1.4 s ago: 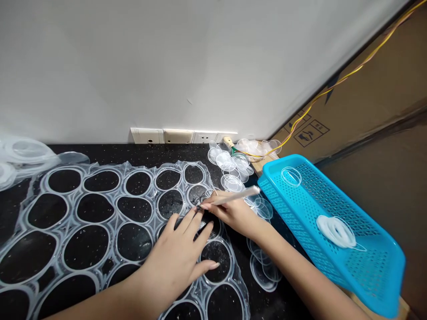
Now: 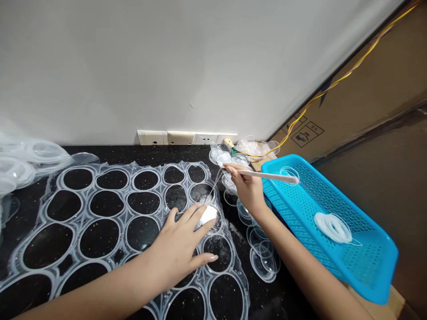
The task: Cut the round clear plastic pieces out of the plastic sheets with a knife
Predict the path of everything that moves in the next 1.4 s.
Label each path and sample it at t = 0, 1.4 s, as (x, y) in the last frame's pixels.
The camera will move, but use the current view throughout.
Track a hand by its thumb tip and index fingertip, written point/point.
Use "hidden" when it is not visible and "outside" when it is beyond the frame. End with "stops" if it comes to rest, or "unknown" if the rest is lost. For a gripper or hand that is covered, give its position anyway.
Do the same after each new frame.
white-handled knife: (260, 174) (344, 241)
left hand: (214, 255)/(215, 221) (214, 281)/(215, 237)
right hand: (229, 168)/(221, 166) (306, 230)/(270, 237)

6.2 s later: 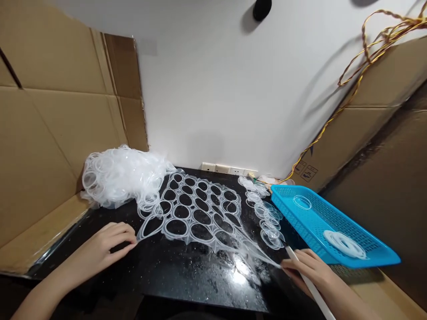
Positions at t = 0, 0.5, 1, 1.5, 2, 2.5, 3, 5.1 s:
white-handled knife: (310, 286) hidden hidden hidden (193, 232) (192, 235) (172, 257) (284, 299)
plastic sheet with empty ring holes: (200, 216) (210, 236) (211, 230) (211, 230) (211, 230) (211, 230) (211, 230) (210, 239)
left hand: (133, 245)/(132, 247) (130, 288)/(125, 300) (152, 248)/(158, 244) (158, 271)/(165, 251) (160, 266)/(164, 251) (158, 270)/(163, 251) (160, 270)/(163, 255) (150, 285)/(149, 280)

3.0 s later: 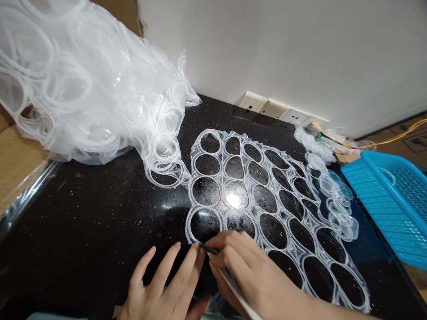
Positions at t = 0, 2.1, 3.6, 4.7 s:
white-handled knife: (232, 284) outside (334, 159) (374, 220)
plastic sheet with empty ring holes: (264, 212) (261, 217) (263, 142) hidden
left hand: (207, 289)/(204, 253) (190, 301)/(188, 294) (257, 132)/(249, 128) (99, 77)/(92, 59)
right hand: (216, 262)/(214, 269) (352, 309)/(343, 292) (332, 148)/(331, 139) (365, 197)/(328, 181)

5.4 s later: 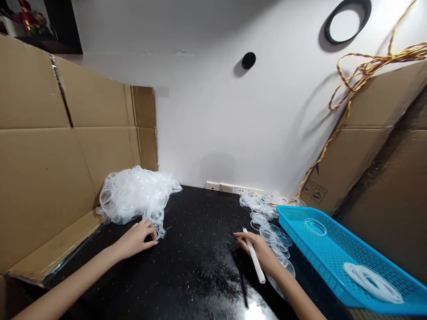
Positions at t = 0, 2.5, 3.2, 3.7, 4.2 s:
white-handled knife: (254, 256) hidden hidden (278, 174) (321, 183)
plastic sheet with clear discs in rings: hidden (147, 229) (170, 214) (215, 176) (218, 220)
left hand: (157, 241)/(152, 239) (174, 16)/(186, 16) (172, 27)/(177, 32) (173, 131)/(173, 131) (174, 137)/(173, 140)

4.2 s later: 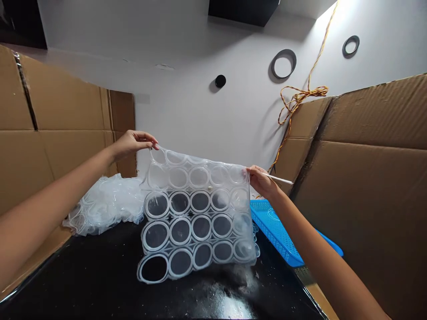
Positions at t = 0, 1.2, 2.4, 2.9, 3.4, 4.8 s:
white-handled knife: (272, 177) (252, 274) (248, 269) (286, 218) (286, 175) (239, 280)
plastic sheet with clear discs in rings: (199, 213) (190, 230) (189, 231) (195, 203) (192, 237) (190, 235)
round clear plastic piece: (220, 177) (202, 260) (205, 262) (216, 216) (227, 171) (203, 271)
round clear plastic piece: (238, 176) (218, 259) (224, 263) (238, 219) (251, 174) (223, 274)
round clear plastic piece: (199, 177) (186, 258) (187, 254) (195, 208) (202, 168) (184, 270)
left hand: (158, 143)/(157, 145) (171, 246)/(170, 248) unknown
right hand: (245, 167)/(241, 166) (230, 275)/(227, 268) (241, 263)/(238, 268) (262, 206)/(260, 207) (260, 167)/(259, 166) (215, 278)/(209, 277)

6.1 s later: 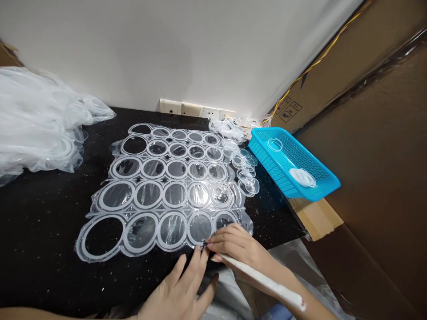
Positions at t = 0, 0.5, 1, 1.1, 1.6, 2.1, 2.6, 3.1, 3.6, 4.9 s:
white-handled knife: (255, 275) (242, 287) (252, 212) (260, 187) (289, 223) (274, 233) (267, 282) (277, 172) (215, 222) (211, 267)
round clear plastic piece: (200, 228) (200, 227) (205, 197) (217, 169) hidden hidden hidden hidden hidden hidden
round clear plastic piece: (225, 222) (225, 222) (225, 222) (225, 222) (225, 222) (225, 222) (229, 225) (246, 175) hidden hidden
left hand: (209, 290)/(214, 276) (210, 290)/(212, 278) (212, 294)/(215, 278) (212, 293)/(214, 278) (222, 291)/(227, 276) (231, 285)/(236, 268) (231, 287)/(233, 271) (226, 289)/(235, 270) (194, 311)/(199, 275) (186, 302)/(193, 277)
right hand: (213, 260)/(207, 252) (212, 260)/(202, 249) (220, 195)/(210, 192) (228, 178)/(219, 175) (251, 221)/(242, 219) (245, 241)/(235, 240) (238, 253)/(229, 241) (252, 165)/(244, 163) (186, 235)/(177, 237) (180, 235)/(173, 224)

